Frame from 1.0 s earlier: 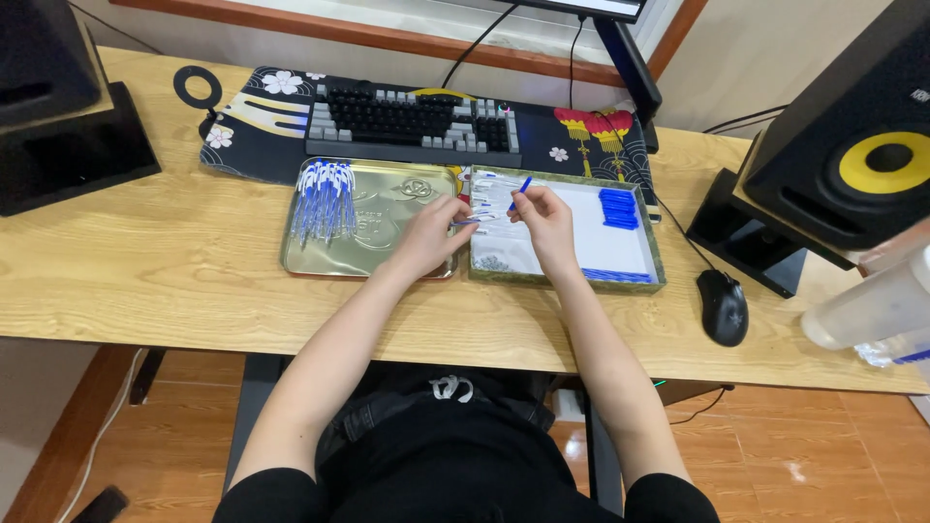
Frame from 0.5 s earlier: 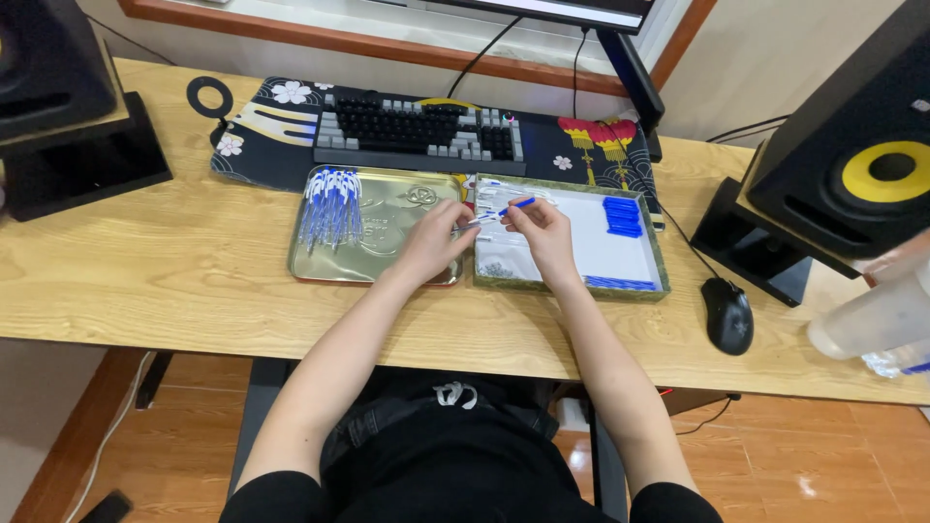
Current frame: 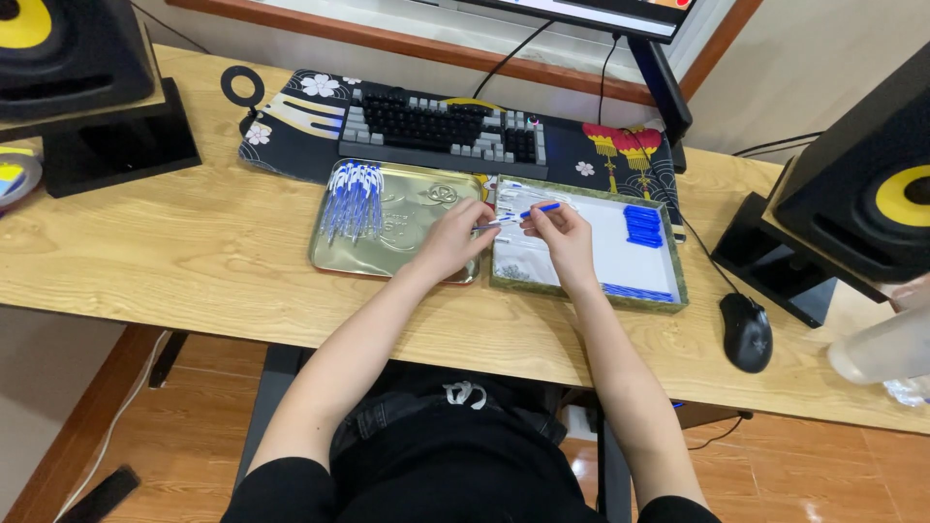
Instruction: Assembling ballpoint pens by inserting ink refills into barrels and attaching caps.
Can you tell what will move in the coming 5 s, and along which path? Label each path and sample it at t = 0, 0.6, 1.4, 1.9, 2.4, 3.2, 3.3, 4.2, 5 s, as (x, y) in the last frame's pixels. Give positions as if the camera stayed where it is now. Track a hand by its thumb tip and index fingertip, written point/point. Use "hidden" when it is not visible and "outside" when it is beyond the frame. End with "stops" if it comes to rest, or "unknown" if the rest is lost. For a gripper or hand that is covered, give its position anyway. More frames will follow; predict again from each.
blue plastic pen plunger: (542, 211) (542, 213) (541, 218) (537, 222) (531, 215) (522, 226) (520, 223) (505, 202) (502, 216)
left hand: (495, 234)/(493, 221) (499, 234)/(498, 220) (496, 233)/(496, 221) (497, 235)/(499, 225) (495, 231)/(495, 219) (495, 233)/(501, 224) (499, 233)/(503, 222) (498, 216)/(496, 202) (501, 224)/(498, 212)
right hand: (533, 210)/(532, 206) (539, 207)/(530, 210) (531, 216)/(527, 215) (526, 221)/(521, 222) (546, 208)/(539, 210) (530, 219)/(524, 222) (533, 215)/(520, 217) (540, 220)/(527, 199) (546, 229)/(523, 216)

